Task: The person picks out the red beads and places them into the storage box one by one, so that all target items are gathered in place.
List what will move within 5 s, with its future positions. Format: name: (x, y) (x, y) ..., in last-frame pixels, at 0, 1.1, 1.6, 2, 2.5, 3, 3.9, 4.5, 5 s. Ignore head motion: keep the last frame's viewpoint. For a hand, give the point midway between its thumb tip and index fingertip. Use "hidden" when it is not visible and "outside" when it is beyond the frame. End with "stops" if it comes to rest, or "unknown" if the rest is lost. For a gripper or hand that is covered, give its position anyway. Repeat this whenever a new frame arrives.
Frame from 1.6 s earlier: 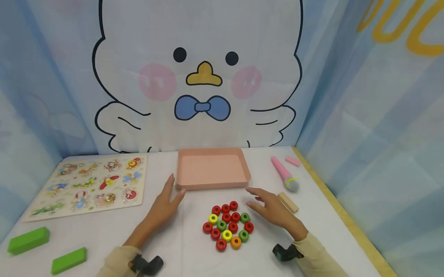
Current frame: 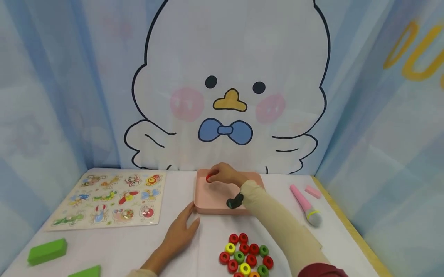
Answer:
red bead: (243, 239) (243, 239) (243, 239) (244, 233) (243, 233) (243, 225) (217, 180) stops
right hand: (210, 178) (223, 185) (244, 231) (244, 233) (244, 233) (243, 223) (218, 178) stops

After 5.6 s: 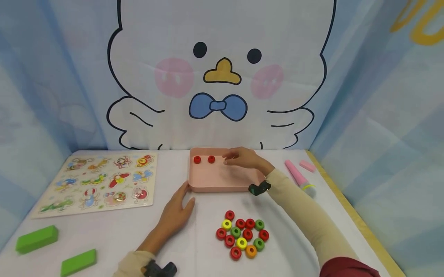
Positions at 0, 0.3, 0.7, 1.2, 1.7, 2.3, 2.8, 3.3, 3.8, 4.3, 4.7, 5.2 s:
red bead: (230, 215) (230, 215) (230, 215) (230, 215) (230, 215) (230, 215) (229, 200) (227, 176) (223, 160) stops
right hand: (225, 160) (227, 169) (231, 184) (231, 211) (230, 215) (230, 215) (230, 199) (229, 175) (224, 160) (226, 159) stops

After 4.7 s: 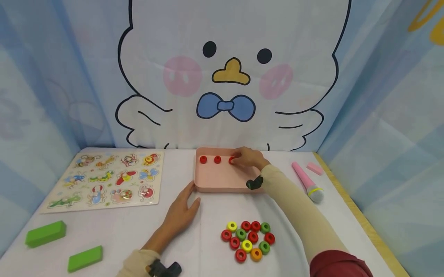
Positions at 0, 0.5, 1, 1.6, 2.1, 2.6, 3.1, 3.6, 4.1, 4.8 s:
red bead: (246, 225) (246, 225) (246, 225) (246, 225) (246, 225) (246, 224) (246, 224) (247, 216) (248, 191) (246, 174)
right hand: (232, 159) (233, 159) (236, 159) (242, 178) (245, 214) (245, 224) (246, 225) (246, 215) (248, 190) (245, 172)

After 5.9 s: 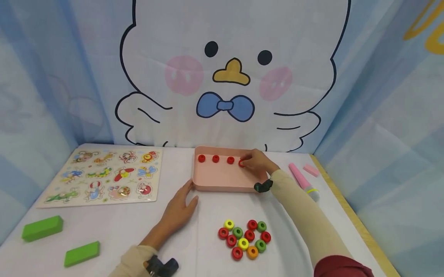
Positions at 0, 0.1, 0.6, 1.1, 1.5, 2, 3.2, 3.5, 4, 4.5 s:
red bead: (252, 225) (252, 225) (252, 225) (252, 225) (252, 225) (252, 225) (253, 223) (253, 220) (252, 201) (253, 182)
right hand: (241, 162) (241, 162) (243, 160) (244, 164) (246, 173) (249, 197) (253, 223) (252, 219) (252, 199) (253, 181)

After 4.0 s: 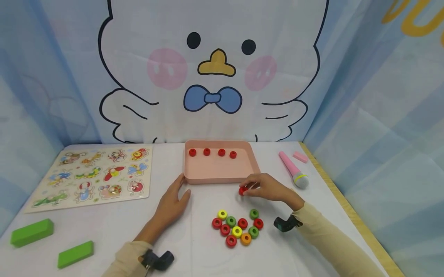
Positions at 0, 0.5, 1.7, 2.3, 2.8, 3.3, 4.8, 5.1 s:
red bead: (243, 191) (244, 172) (240, 155) stops
right hand: (243, 189) (244, 171) (240, 154) (240, 154) (242, 156) (246, 164) (257, 219) (257, 223)

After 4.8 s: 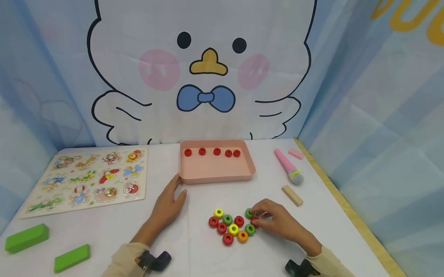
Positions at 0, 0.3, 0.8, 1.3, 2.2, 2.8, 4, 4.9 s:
red bead: (255, 221) (255, 222) (258, 223) (252, 205) (198, 160) (191, 162) stops
right hand: (252, 216) (252, 220) (254, 222) (248, 206) (197, 158) (190, 160) (214, 163) (235, 214)

